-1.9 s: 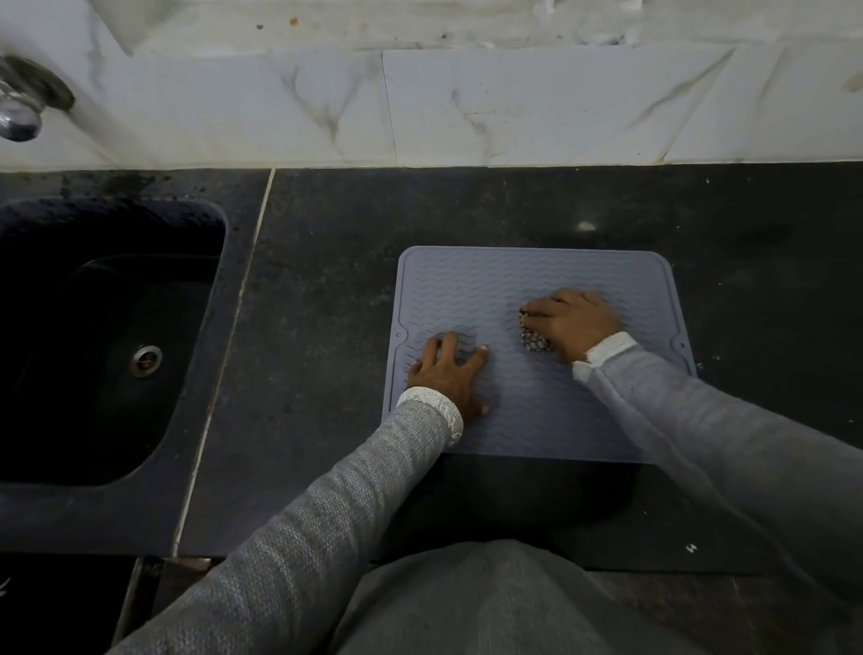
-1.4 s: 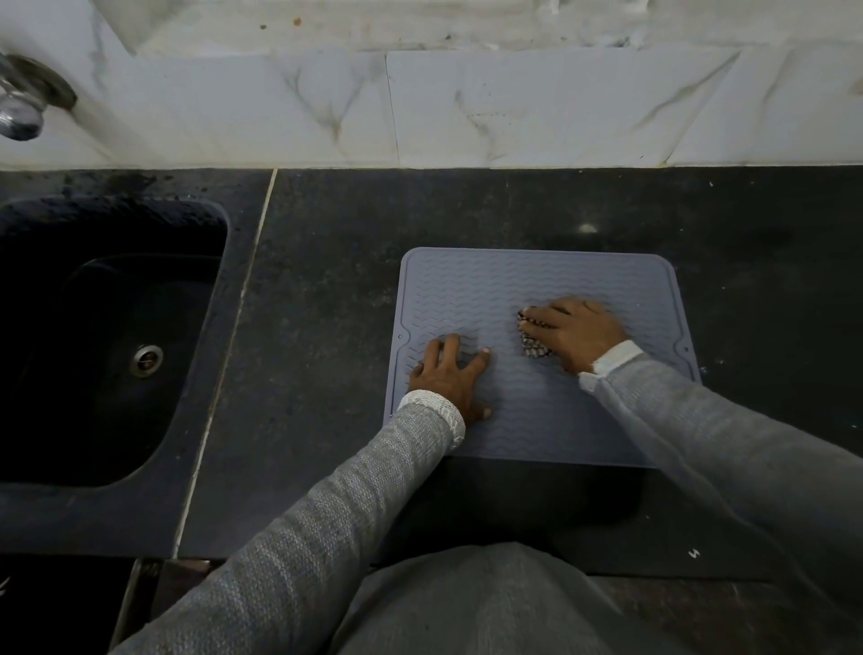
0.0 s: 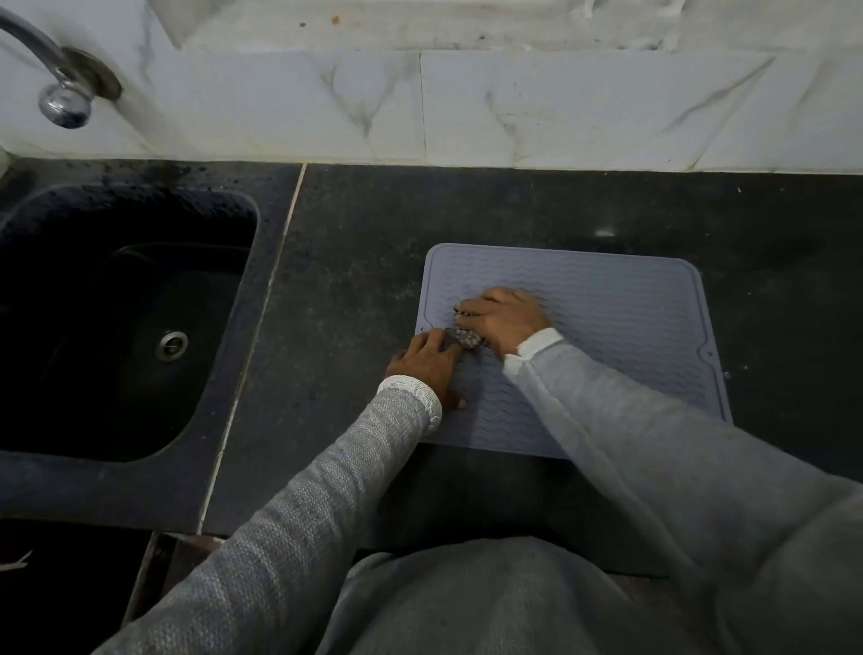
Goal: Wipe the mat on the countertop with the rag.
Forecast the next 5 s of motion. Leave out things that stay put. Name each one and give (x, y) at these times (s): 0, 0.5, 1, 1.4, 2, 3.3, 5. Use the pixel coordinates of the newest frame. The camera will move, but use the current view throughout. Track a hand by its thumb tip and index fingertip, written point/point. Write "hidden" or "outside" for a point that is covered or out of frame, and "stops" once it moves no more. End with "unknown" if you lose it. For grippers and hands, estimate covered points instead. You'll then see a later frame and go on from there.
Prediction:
black and white checkered rag: (467, 336) (455, 334) (463, 328) (504, 342) (434, 333) (442, 355) (451, 378)
left hand: (463, 402)/(461, 338) (464, 403)/(461, 339) (463, 402)/(462, 336) (463, 400)/(462, 338) (423, 339)/(423, 302) (431, 342)/(428, 309) (435, 365)/(438, 322)
right hand: (477, 336)/(454, 314) (455, 336)/(439, 309) (473, 328)/(451, 301) (517, 345)/(489, 321) (440, 332)/(422, 306) (450, 342)/(436, 330) (459, 370)/(443, 360)

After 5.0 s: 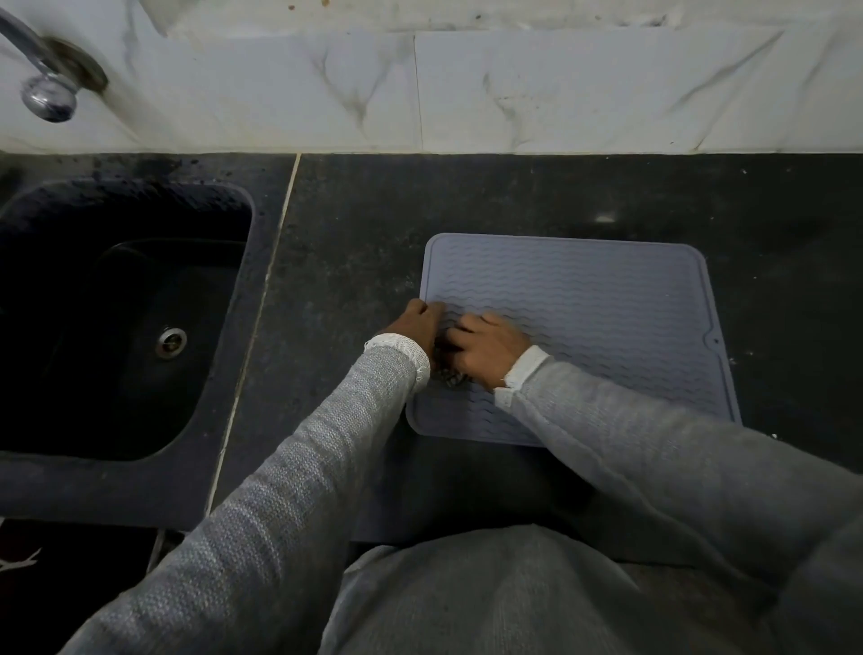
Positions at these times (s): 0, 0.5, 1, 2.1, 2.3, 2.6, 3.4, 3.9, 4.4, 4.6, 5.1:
black and white checkered rag: (453, 370) (488, 357) (523, 347) (522, 355) (560, 359) (574, 348) (598, 362) (585, 353) (672, 354) (632, 350) (708, 366)
left hand: (436, 358)/(439, 314) (426, 349)/(437, 317) (444, 373)/(441, 320) (514, 386)/(509, 310) (512, 385)/(510, 311) (513, 386)/(511, 311) (513, 386)/(510, 310) (513, 385)/(511, 309) (521, 383)/(517, 308) (560, 394)/(560, 316) (556, 402)/(565, 323)
right hand: (461, 362)/(444, 353) (526, 373)/(494, 360) (546, 350)/(513, 334) (532, 351)/(511, 331) (576, 360)/(548, 339) (588, 347)/(562, 322) (613, 360)/(583, 335) (595, 350)/(576, 327) (687, 364)/(672, 337) (657, 364)/(634, 336) (721, 379)/(707, 348)

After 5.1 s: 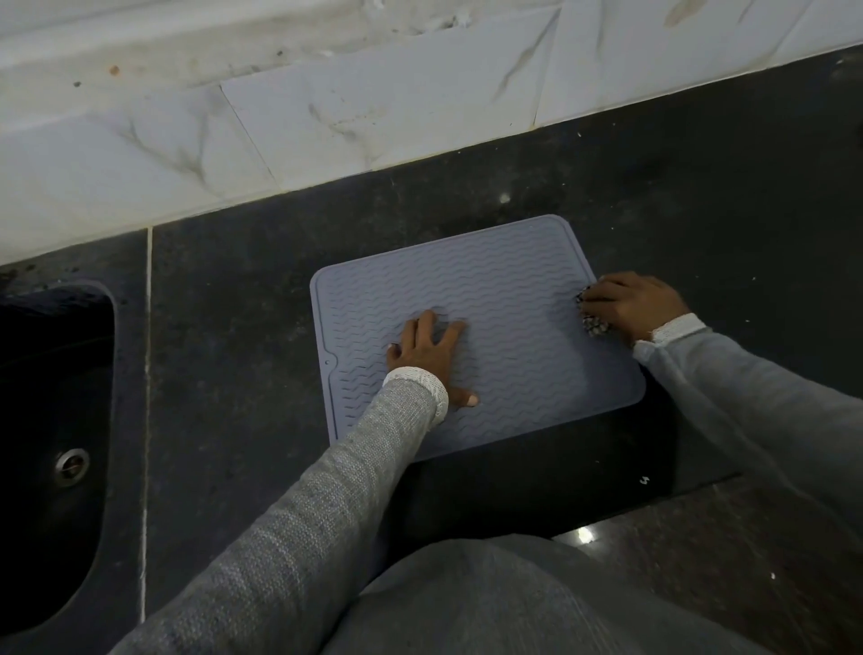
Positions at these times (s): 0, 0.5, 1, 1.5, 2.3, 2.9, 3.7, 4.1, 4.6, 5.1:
black and white checkered rag: (593, 321) (599, 332) (573, 348) (518, 365) (549, 361) (541, 363) (458, 369) (496, 376) (460, 391) (422, 406)
left hand: (473, 399)/(461, 321) (473, 400)/(460, 322) (474, 401)/(459, 321) (474, 401)/(460, 321) (475, 399)/(459, 321) (474, 400)/(459, 322) (406, 413)/(387, 345) stops
right hand: (607, 329)/(588, 305) (626, 356)/(597, 326) (594, 354)/(568, 337) (532, 368)/(512, 354) (578, 375)/(550, 359) (568, 378)/(538, 358) (469, 358)/(446, 343) (527, 388)/(496, 366) (471, 379)/(459, 375) (427, 399)/(421, 397)

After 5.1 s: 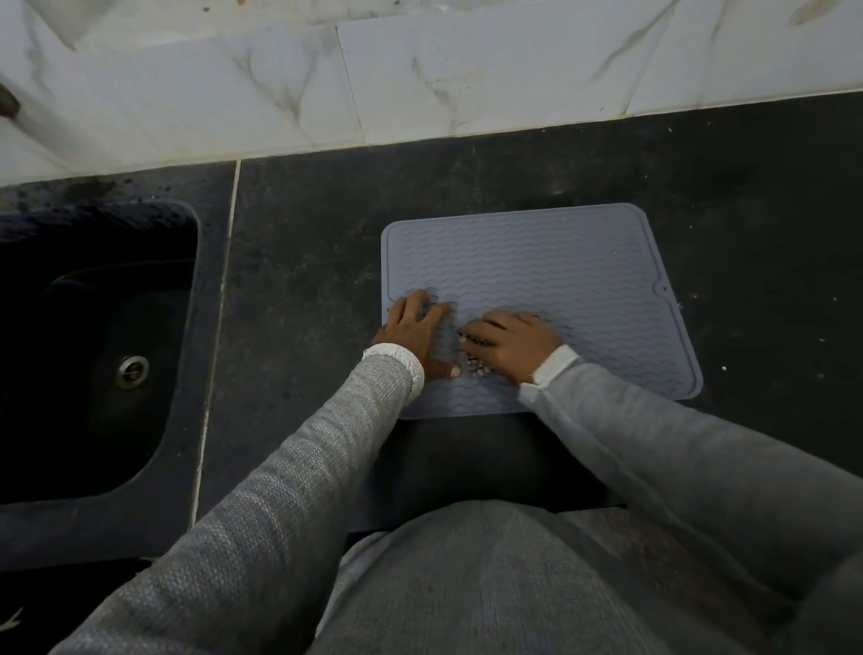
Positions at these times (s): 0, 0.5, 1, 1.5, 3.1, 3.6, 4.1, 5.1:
black and white checkered rag: (476, 363) (457, 361) (494, 354) (511, 362) (462, 369) (451, 372) (442, 381) (454, 382)
left hand: (455, 371)/(446, 303) (443, 373)/(446, 303) (445, 375)/(447, 305) (442, 374)/(447, 306) (421, 337)/(420, 323) (427, 320)/(425, 308) (415, 337)/(421, 326) (420, 324)/(423, 314)
right hand: (484, 356)/(476, 356) (479, 362)/(459, 350) (523, 365)/(496, 351) (541, 381)/(514, 362) (481, 389)/(459, 363) (478, 382)/(450, 364) (458, 391)/(432, 378) (465, 388)/(445, 367)

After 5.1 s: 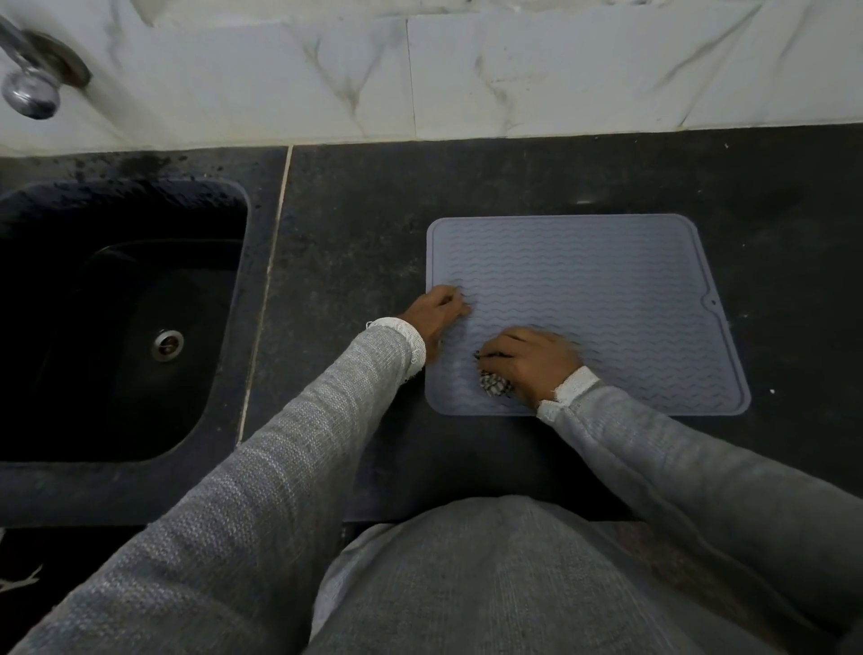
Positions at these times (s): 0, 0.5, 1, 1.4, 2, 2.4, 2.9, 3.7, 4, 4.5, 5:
black and white checkered rag: (495, 382) (501, 394) (514, 403) (469, 419) (472, 423) (534, 415) (503, 380) (560, 372) (521, 381) (567, 401) (585, 412)
left hand: (463, 321)/(466, 311) (471, 310)/(468, 303) (461, 332)/(468, 314) (466, 340)/(472, 312) (477, 309)/(469, 295) (447, 368)/(467, 306) (480, 405)/(482, 309) stops
right hand: (505, 388)/(486, 366) (518, 408)/(498, 388) (524, 420)/(502, 394) (485, 420)/(457, 410) (486, 422)/(462, 416) (553, 413)/(522, 405) (503, 373)/(480, 352) (564, 365)/(542, 344) (519, 373)/(503, 355) (580, 405)/(556, 389) (606, 413)/(577, 404)

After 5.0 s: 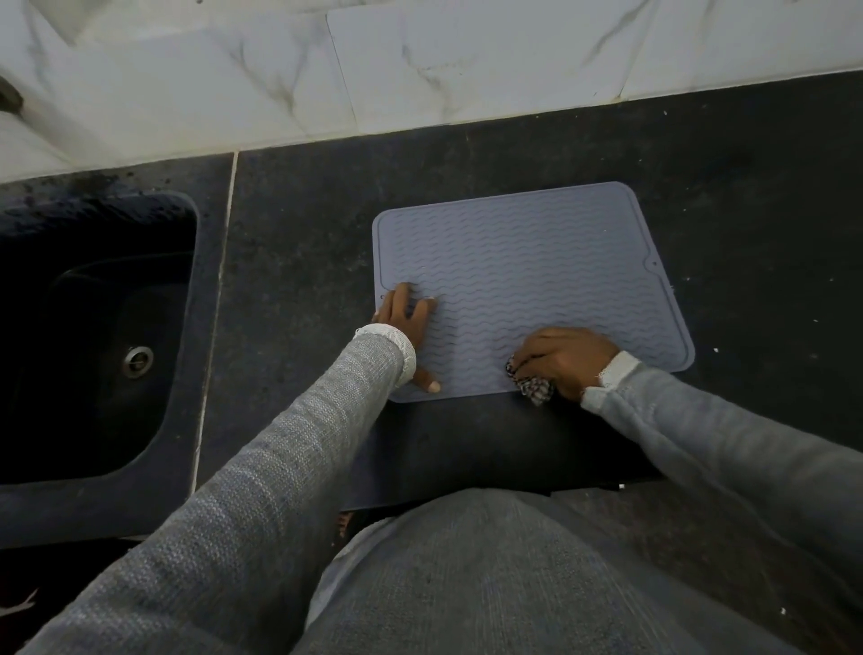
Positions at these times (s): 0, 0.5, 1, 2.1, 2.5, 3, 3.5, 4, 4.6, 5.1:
black and white checkered rag: (533, 386) (540, 368) (514, 344) (527, 347) (501, 358) (524, 351) (558, 362) (576, 343) (586, 332) (605, 334)
left hand: (433, 387)/(428, 297) (433, 388)/(428, 297) (433, 389)/(428, 296) (495, 395)/(497, 307) stops
right hand: (554, 386)/(523, 379) (549, 372)/(526, 357) (520, 346)/(500, 325) (526, 347)/(518, 323) (496, 366)/(496, 342) (529, 358)/(521, 334) (576, 377)/(554, 351) (588, 352)/(573, 327) (595, 343)/(584, 320) (608, 335)/(602, 318)

